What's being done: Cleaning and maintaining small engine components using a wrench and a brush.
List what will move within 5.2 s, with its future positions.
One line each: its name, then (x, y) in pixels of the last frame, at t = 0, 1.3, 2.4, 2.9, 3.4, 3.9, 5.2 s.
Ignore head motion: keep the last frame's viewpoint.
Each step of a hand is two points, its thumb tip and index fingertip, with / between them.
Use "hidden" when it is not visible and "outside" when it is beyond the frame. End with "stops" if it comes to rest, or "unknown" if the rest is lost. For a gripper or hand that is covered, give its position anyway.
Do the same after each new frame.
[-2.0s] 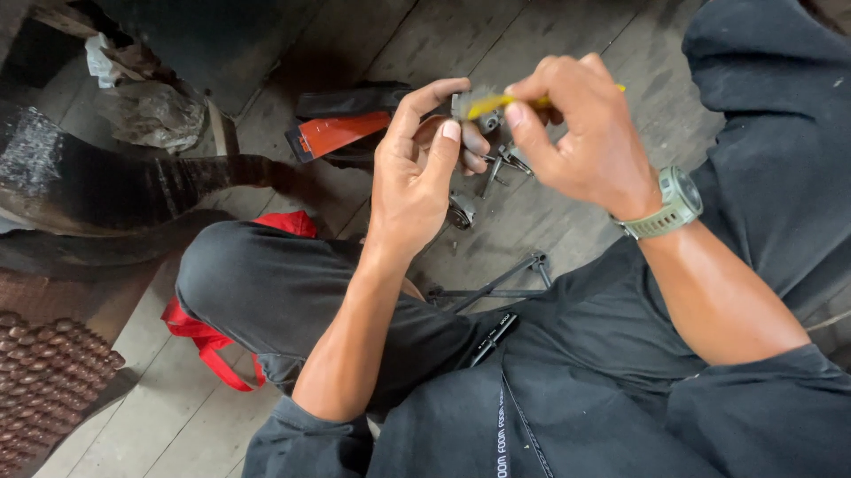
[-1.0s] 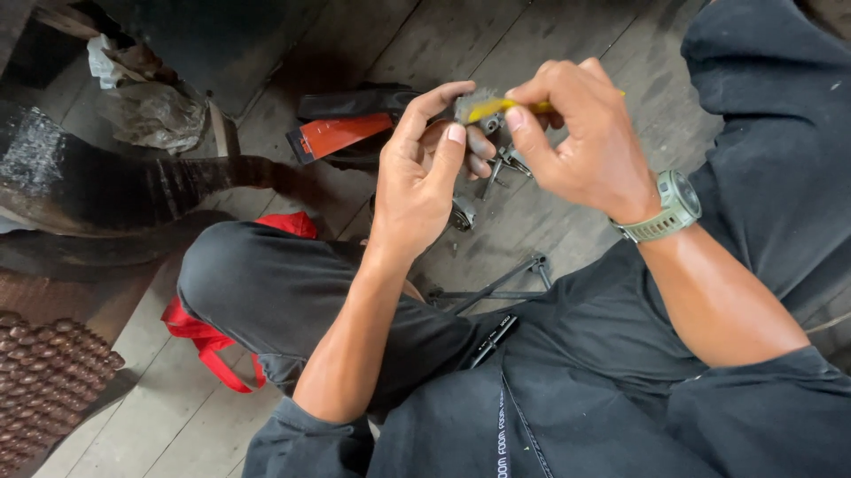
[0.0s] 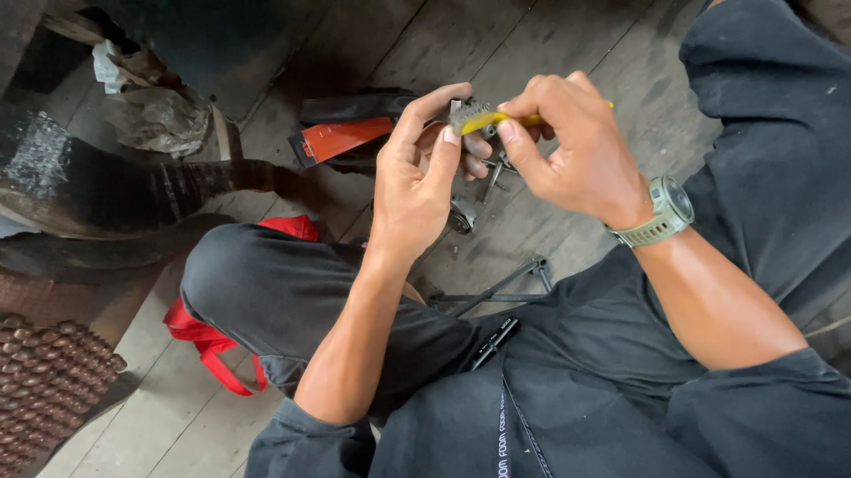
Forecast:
yellow toothbrush: (495, 117) (495, 113) (503, 104) (498, 112) (500, 109) (499, 110) (505, 103)

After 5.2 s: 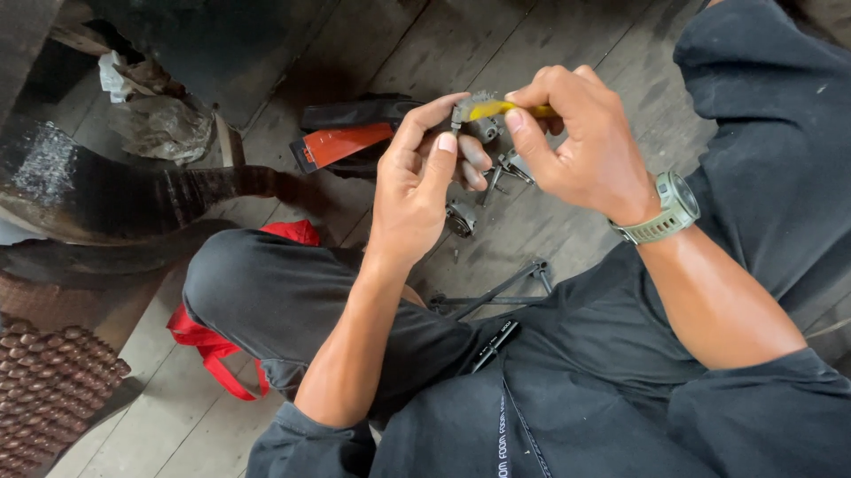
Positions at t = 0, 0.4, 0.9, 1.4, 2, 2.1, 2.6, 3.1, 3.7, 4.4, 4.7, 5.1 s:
yellow toothbrush: (503, 106) (499, 114) (500, 109) (485, 122) (484, 133) (487, 139) (485, 141) (481, 115) (490, 116) (523, 95) (526, 104) (520, 114)
small metal sleeve pin: (456, 118) (456, 117) (457, 115) (447, 121) (443, 143) (444, 148) (445, 149) (440, 126) (441, 131) (416, 128) (425, 127) (433, 125)
left hand: (452, 140)/(462, 102) (451, 139)/(462, 99) (450, 139)/(463, 99) (439, 137)/(458, 100) (435, 162)/(452, 123) (436, 165)/(453, 126) (439, 168)/(453, 130) (438, 153)/(443, 113) (430, 149)/(445, 108) (427, 146)/(423, 122) (434, 150)/(434, 121) (435, 145)/(425, 121)
right hand: (516, 120)/(515, 108) (514, 127)/(510, 115) (514, 120)/(513, 108) (497, 130)/(492, 128) (499, 138)/(499, 143) (502, 144)/(502, 149) (500, 143)/(502, 151) (502, 131)/(500, 116) (504, 119)/(504, 122) (538, 110)/(533, 93) (538, 118)/(532, 104) (534, 129)/(532, 112)

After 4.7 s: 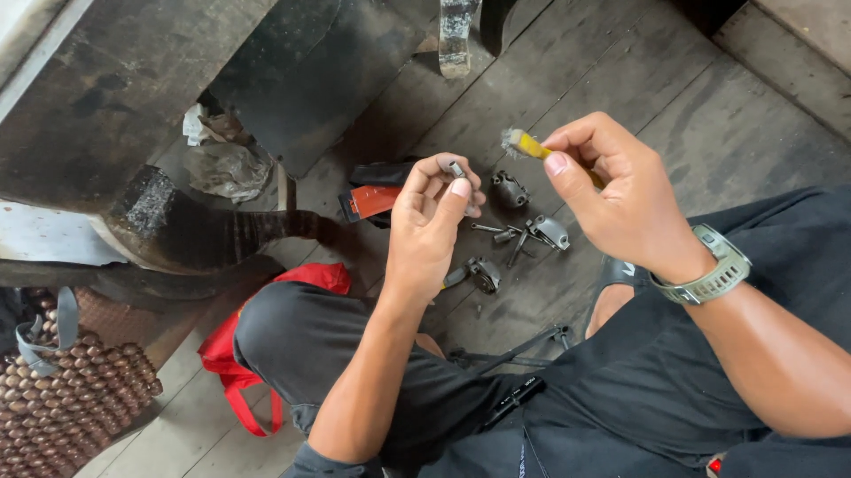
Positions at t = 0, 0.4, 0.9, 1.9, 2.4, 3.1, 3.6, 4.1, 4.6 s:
yellow toothbrush: (545, 154) (540, 162) (530, 162) (527, 160) (522, 166) (527, 162) (523, 172) (528, 158) (529, 163)
small metal sleeve pin: (457, 170) (464, 168) (483, 167) (485, 171) (480, 174) (479, 172) (488, 171) (481, 173) (478, 173)
left hand: (463, 189)/(465, 165) (464, 184)/(457, 165) (475, 184)/(475, 168) (487, 193)/(476, 173) (483, 196)/(473, 175) (480, 196)/(473, 177) (490, 199)/(483, 177) (481, 196)/(473, 179) (479, 197)/(472, 179)
right hand: (555, 166)/(550, 154) (552, 174)/(550, 160) (542, 177)/(541, 162) (540, 172)/(543, 159) (535, 178)/(535, 165) (541, 175)/(540, 162) (535, 184)/(532, 171) (541, 169)/(541, 160) (542, 177)/(543, 162)

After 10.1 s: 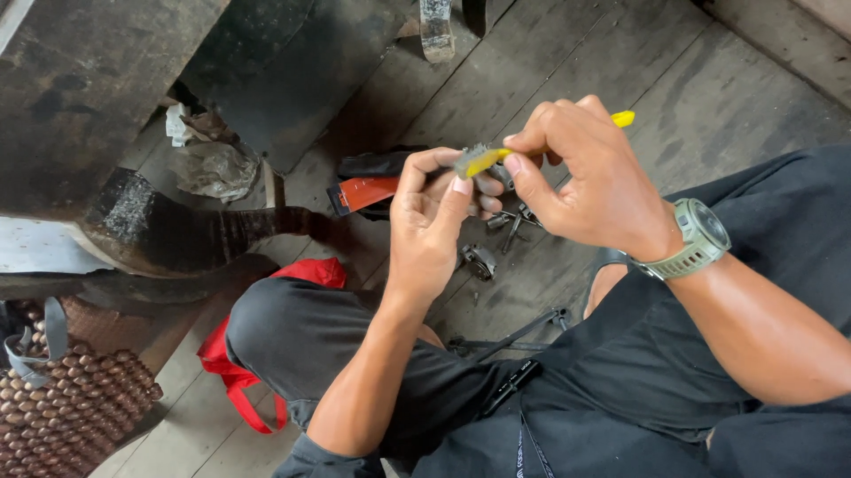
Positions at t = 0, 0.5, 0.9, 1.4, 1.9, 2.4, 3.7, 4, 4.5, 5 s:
yellow toothbrush: (501, 154) (504, 152) (501, 156) (505, 151) (509, 148) (500, 161) (508, 152) (508, 156) (506, 156) (521, 131)
left hand: (463, 183)/(459, 157) (461, 186)/(454, 161) (465, 187)/(458, 161) (466, 186)/(459, 160) (464, 188)/(457, 163) (472, 195)/(465, 166) (466, 191)/(469, 165) (468, 188)/(474, 165) (465, 188)/(471, 165) (459, 192)/(465, 166)
right hand: (515, 164)/(516, 153) (519, 162)/(517, 150) (515, 167)/(516, 156) (520, 161)/(522, 149) (522, 159)/(523, 147) (513, 171)/(514, 159) (522, 162)/(524, 150) (521, 166)/(525, 154) (519, 166)/(521, 152) (535, 144)/(535, 131)

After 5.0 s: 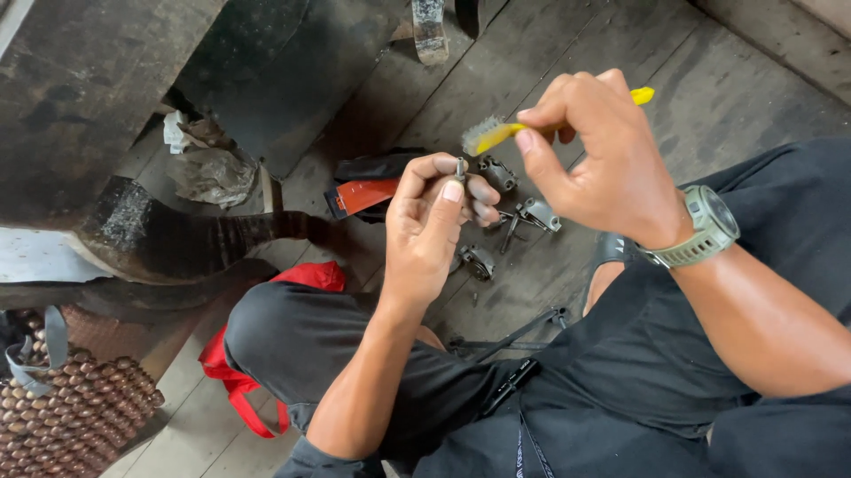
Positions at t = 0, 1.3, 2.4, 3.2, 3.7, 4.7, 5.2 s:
yellow toothbrush: (513, 129) (496, 153) (501, 140) (504, 137) (495, 156) (505, 143) (500, 148)
small metal sleeve pin: (461, 169) (457, 171) (444, 165) (450, 169) stops
right hand: (528, 142)/(527, 128) (510, 163)/(508, 148) (515, 150)/(516, 140) (518, 149)/(516, 136) (509, 166)/(509, 152) (519, 153)/(520, 139) (514, 157)/(518, 144)

